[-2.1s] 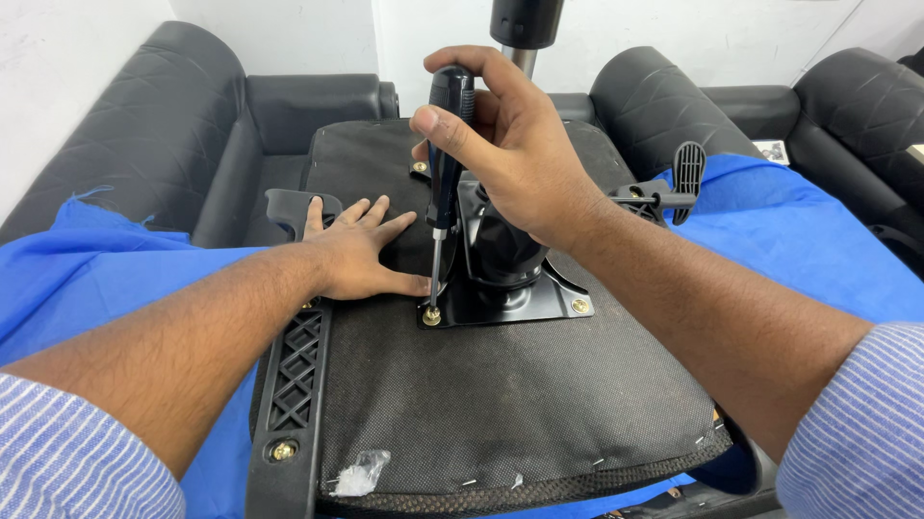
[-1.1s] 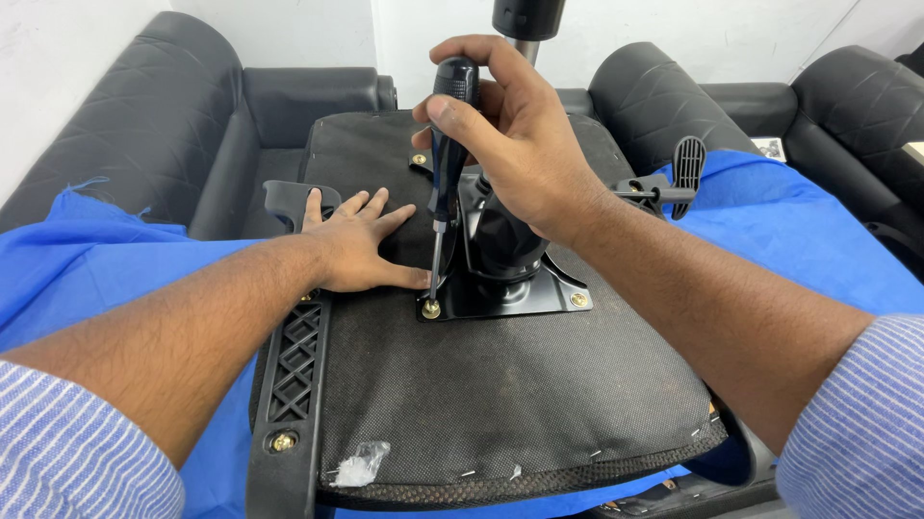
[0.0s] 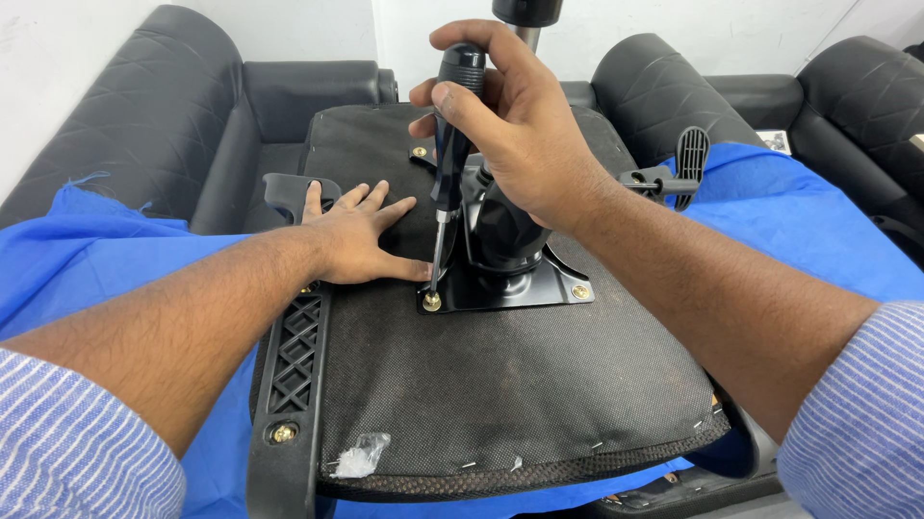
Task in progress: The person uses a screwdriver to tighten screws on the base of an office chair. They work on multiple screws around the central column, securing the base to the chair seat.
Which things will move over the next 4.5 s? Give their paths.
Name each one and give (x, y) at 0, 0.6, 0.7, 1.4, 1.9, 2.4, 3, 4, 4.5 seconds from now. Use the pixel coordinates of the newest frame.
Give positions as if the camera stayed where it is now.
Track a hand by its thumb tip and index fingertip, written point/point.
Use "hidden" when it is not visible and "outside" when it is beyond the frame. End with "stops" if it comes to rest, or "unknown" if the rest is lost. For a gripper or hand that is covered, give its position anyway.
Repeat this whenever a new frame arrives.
right hand: (439, 93)/(432, 44) (450, 84)/(456, 39) (447, 82)/(452, 50) (482, 34)/(445, 77) (505, 44)/(458, 78) (480, 44)/(467, 80) (506, 41)/(459, 85) (485, 43)/(445, 76) (481, 41)/(459, 77)

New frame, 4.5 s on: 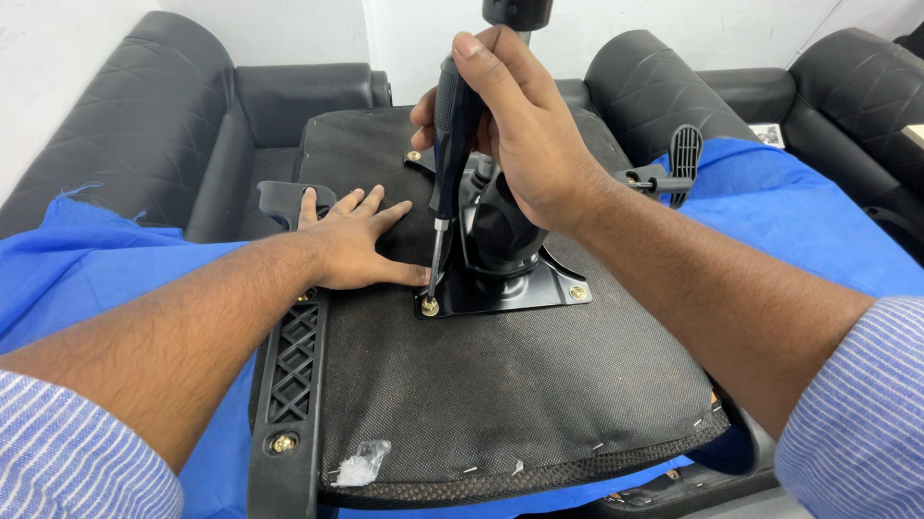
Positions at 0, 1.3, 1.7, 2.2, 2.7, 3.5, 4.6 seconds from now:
right hand: (470, 44)/(449, 80) (473, 52)/(436, 71) (475, 53)/(430, 67) (415, 98)/(415, 54) (424, 104)/(422, 46) (414, 107)/(418, 51) (430, 109)/(432, 53)

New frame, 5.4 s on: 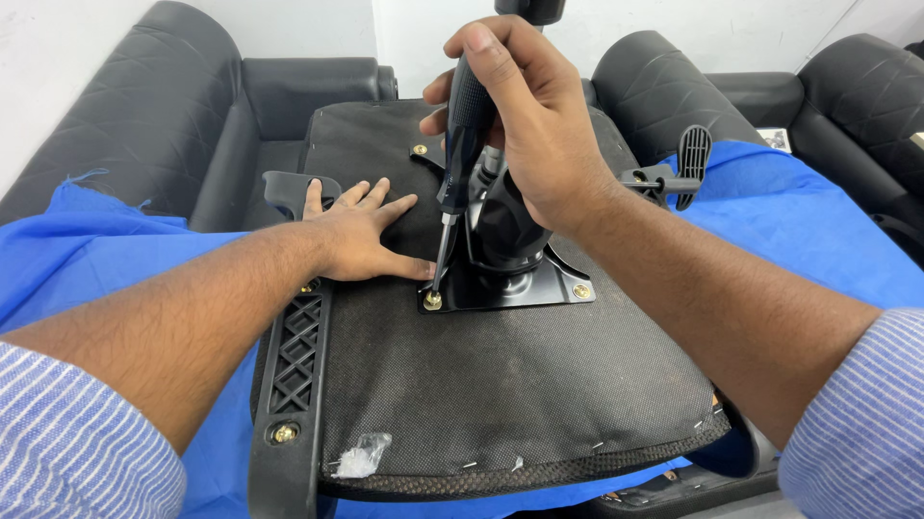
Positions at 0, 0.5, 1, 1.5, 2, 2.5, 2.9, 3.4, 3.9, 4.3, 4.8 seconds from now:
right hand: (486, 43)/(448, 60) (493, 39)/(446, 63) (495, 39)/(447, 85) (479, 50)/(442, 79) (488, 41)/(444, 98) (487, 47)/(441, 76) (503, 39)/(458, 93) (482, 41)/(437, 82) (486, 35)/(441, 98) stops

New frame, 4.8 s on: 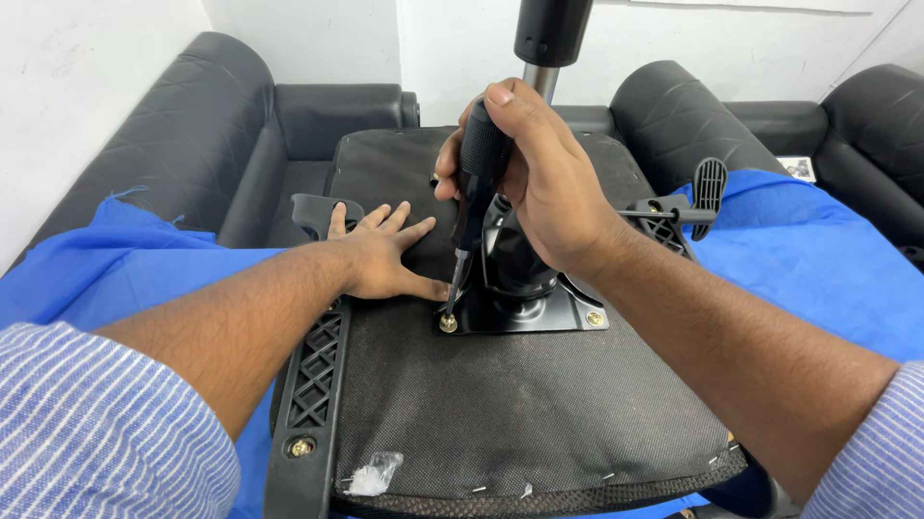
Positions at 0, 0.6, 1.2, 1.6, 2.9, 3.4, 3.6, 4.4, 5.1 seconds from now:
black-handled screwdriver: (474, 199) (471, 198) (460, 198) (460, 199) (468, 187) (463, 184) (461, 185) (460, 179) (499, 194)
right hand: (505, 86)/(467, 133) (507, 81)/(468, 119) (484, 90)/(471, 121) (481, 97)/(471, 127) (458, 133)/(445, 115) (447, 133)/(443, 107) (445, 137)/(441, 109) (445, 124)/(442, 99) (511, 163)/(520, 115)

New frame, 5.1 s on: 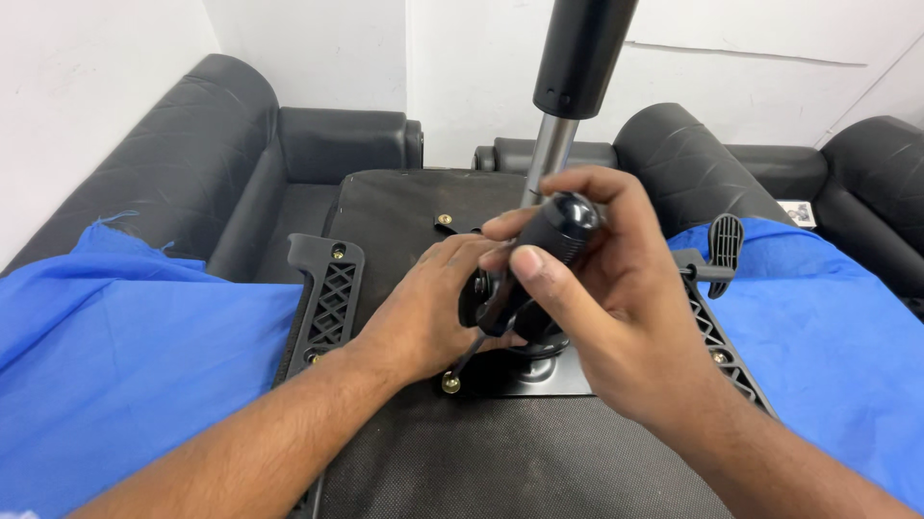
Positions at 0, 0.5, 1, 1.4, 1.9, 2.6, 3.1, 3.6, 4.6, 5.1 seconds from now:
black-handled screwdriver: (517, 285) (490, 260) (446, 253) (431, 252) (433, 253) (435, 253) (448, 247) (458, 251) (486, 263) (498, 272)
left hand: (521, 336)/(503, 238) (502, 286)/(497, 264) (465, 271)/(475, 261) (455, 271)/(453, 264) (456, 274)/(454, 257) (448, 293)/(455, 266) (448, 281)/(464, 256) (470, 288)/(468, 260) (495, 303)/(493, 268) (519, 323)/(496, 281)
right hand: (532, 256)/(541, 200) (552, 251)/(529, 195) (524, 306)/(526, 259) (525, 296)/(530, 255) (494, 334)/(555, 263) (499, 326)/(553, 276) (500, 325)/(553, 276) (498, 325)/(552, 274) (507, 318)/(557, 257) (505, 321)/(559, 258)

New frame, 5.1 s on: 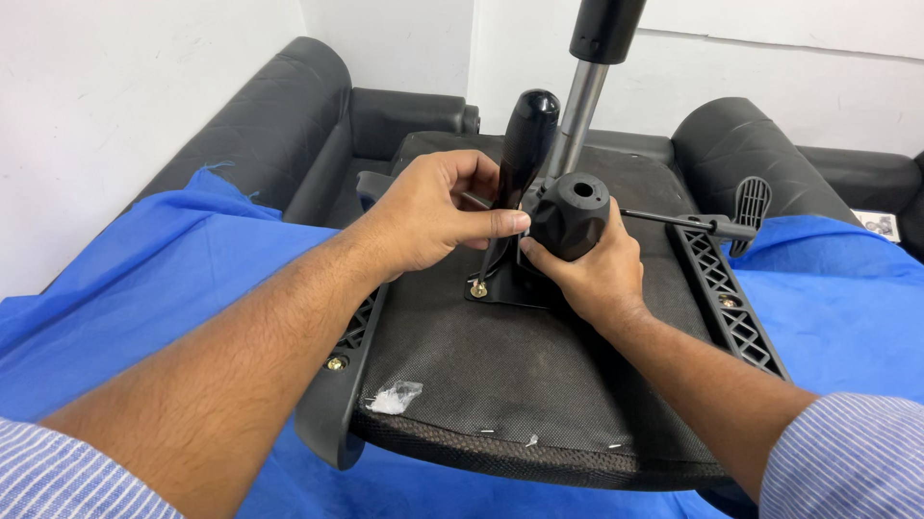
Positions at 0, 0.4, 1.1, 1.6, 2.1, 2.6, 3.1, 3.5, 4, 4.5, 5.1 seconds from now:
black-handled screwdriver: (514, 182) (500, 173) (478, 161) (478, 164) (472, 163) (475, 171) (472, 167) (481, 168) (482, 161) (486, 158) (476, 158)
left hand: (525, 220)/(514, 195) (521, 208)/(511, 185) (510, 184)/(502, 185) (489, 196)/(495, 190) (490, 187)/(490, 185) (495, 198)/(485, 190) (495, 188)/(482, 174) (492, 196)/(496, 179) (499, 188)/(487, 179) (486, 189)/(497, 171) (488, 196)/(477, 180)

